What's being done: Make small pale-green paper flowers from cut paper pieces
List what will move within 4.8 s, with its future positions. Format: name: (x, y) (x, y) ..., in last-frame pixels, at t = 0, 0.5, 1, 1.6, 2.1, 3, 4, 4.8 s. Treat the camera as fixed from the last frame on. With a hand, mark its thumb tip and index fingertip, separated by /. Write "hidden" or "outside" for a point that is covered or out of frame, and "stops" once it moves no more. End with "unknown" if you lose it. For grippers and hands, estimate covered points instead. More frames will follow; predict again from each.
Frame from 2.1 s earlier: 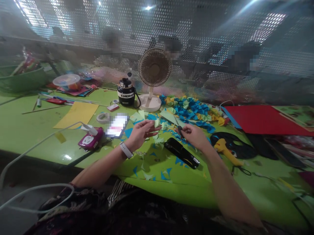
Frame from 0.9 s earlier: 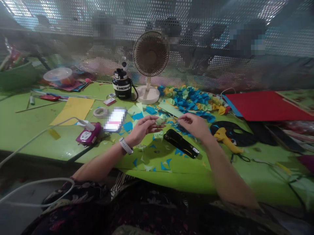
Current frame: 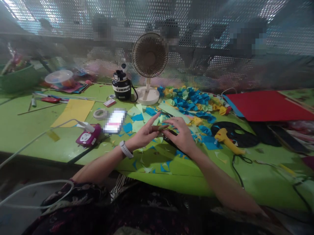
pale-green paper flower piece: (161, 126) (164, 126) (181, 117) (180, 118) (173, 121) (162, 129) (163, 131) (164, 127)
spare pale-green paper cutouts: hidden (160, 132) (159, 129) (159, 118) (157, 117) hidden hidden hidden
left hand: (162, 135)/(163, 113) (164, 132)/(162, 132) (160, 129)/(161, 127) (161, 120)/(163, 116) (160, 112)/(158, 112) (162, 126)/(159, 130) (164, 131)/(163, 128) (161, 128)/(160, 124)
right hand: (162, 130)/(163, 125) (167, 126)/(166, 126) (182, 113)/(182, 117) (179, 114)/(182, 114) (173, 118)/(175, 119) (164, 129)/(166, 130) (164, 133)/(168, 134) (164, 131)/(166, 124)

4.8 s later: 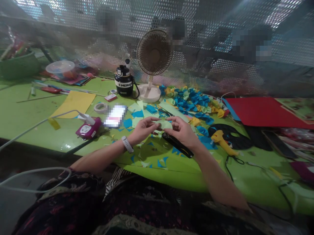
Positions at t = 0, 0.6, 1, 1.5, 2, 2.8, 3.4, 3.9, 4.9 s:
left hand: (161, 125)/(160, 122) (159, 123)/(158, 121) (160, 124)/(159, 121) (160, 124)/(159, 121) (160, 126)/(159, 123) (161, 127)/(161, 124) (161, 126)/(160, 125) (162, 126)/(159, 126) (163, 127)/(159, 131)
right hand: (164, 128)/(166, 122) (162, 129)/(165, 122) (164, 126)/(166, 122) (165, 124)/(171, 122) (168, 123)/(169, 125) (168, 123)/(169, 126) (168, 123)/(169, 126) (168, 122)/(170, 126) (165, 125)/(167, 123)

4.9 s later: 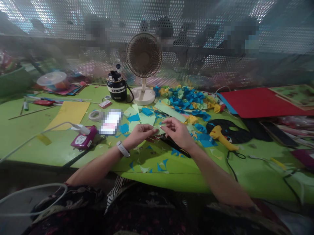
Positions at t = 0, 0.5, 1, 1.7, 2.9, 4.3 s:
pale-green paper flower piece: (160, 130) (160, 130) (160, 130) (160, 130) (154, 131) (162, 142)
left hand: (159, 130)/(156, 133) (159, 129)/(156, 134) (159, 132)/(155, 133) (160, 132)/(156, 133) (154, 129)/(149, 129) (167, 147)/(160, 143)
right hand: (161, 127)/(163, 124) (160, 127)/(162, 125) (160, 127)/(162, 124) (159, 130)/(161, 124) (171, 142)/(170, 135) (158, 128)/(159, 122)

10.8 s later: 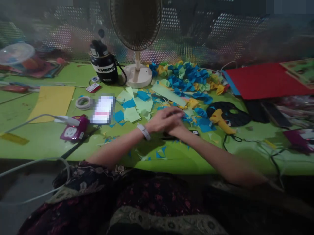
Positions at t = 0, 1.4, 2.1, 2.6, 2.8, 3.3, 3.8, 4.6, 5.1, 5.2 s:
black stapler: (176, 134) (172, 124) stops
pale-green paper flower piece: hidden (160, 110) (158, 111) (158, 111) (158, 111) (160, 114) (161, 118) (162, 122) stops
left hand: (179, 116)/(181, 116) (156, 108)/(153, 108) (157, 109)/(154, 113) (157, 109)/(153, 113) (158, 109)/(153, 113) (159, 110)/(153, 115) (161, 113)/(155, 120) (164, 120)/(156, 123) (165, 122)/(155, 125) (166, 123)/(155, 125)
right hand: (158, 117)/(153, 113) (161, 113)/(158, 107) (162, 113)/(158, 110) (162, 115)/(157, 111) (162, 115)/(157, 111) (161, 117)/(158, 110) (161, 119)/(155, 112) (164, 118)/(157, 117) (158, 116)/(164, 120) (159, 114)/(164, 119)

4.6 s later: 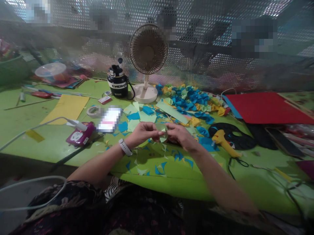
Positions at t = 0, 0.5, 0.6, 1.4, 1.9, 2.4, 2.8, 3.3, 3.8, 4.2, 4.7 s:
pale-green paper flower piece: (163, 135) (162, 136) (162, 135) (164, 125) (163, 125) (162, 126) (162, 126) (161, 125) (160, 126) (159, 126) (159, 124)
left hand: (165, 133)/(157, 136) (166, 135)/(156, 138) (167, 137)/(156, 138) (162, 131)/(162, 122) (157, 127)/(160, 122) (157, 127)/(160, 122) (158, 129)/(160, 122) (158, 127)/(159, 121) (161, 127)/(159, 120) (161, 128)/(160, 119) (157, 123)/(155, 119)
right hand: (165, 132)/(159, 130) (159, 129)/(165, 134) (160, 128)/(166, 133) (167, 123)/(169, 131) (165, 123)/(167, 129) (166, 123)/(167, 129) (165, 126)/(166, 121) (165, 126)/(165, 120) (166, 127)/(162, 124) (166, 127)/(159, 125) (163, 132)/(156, 124)

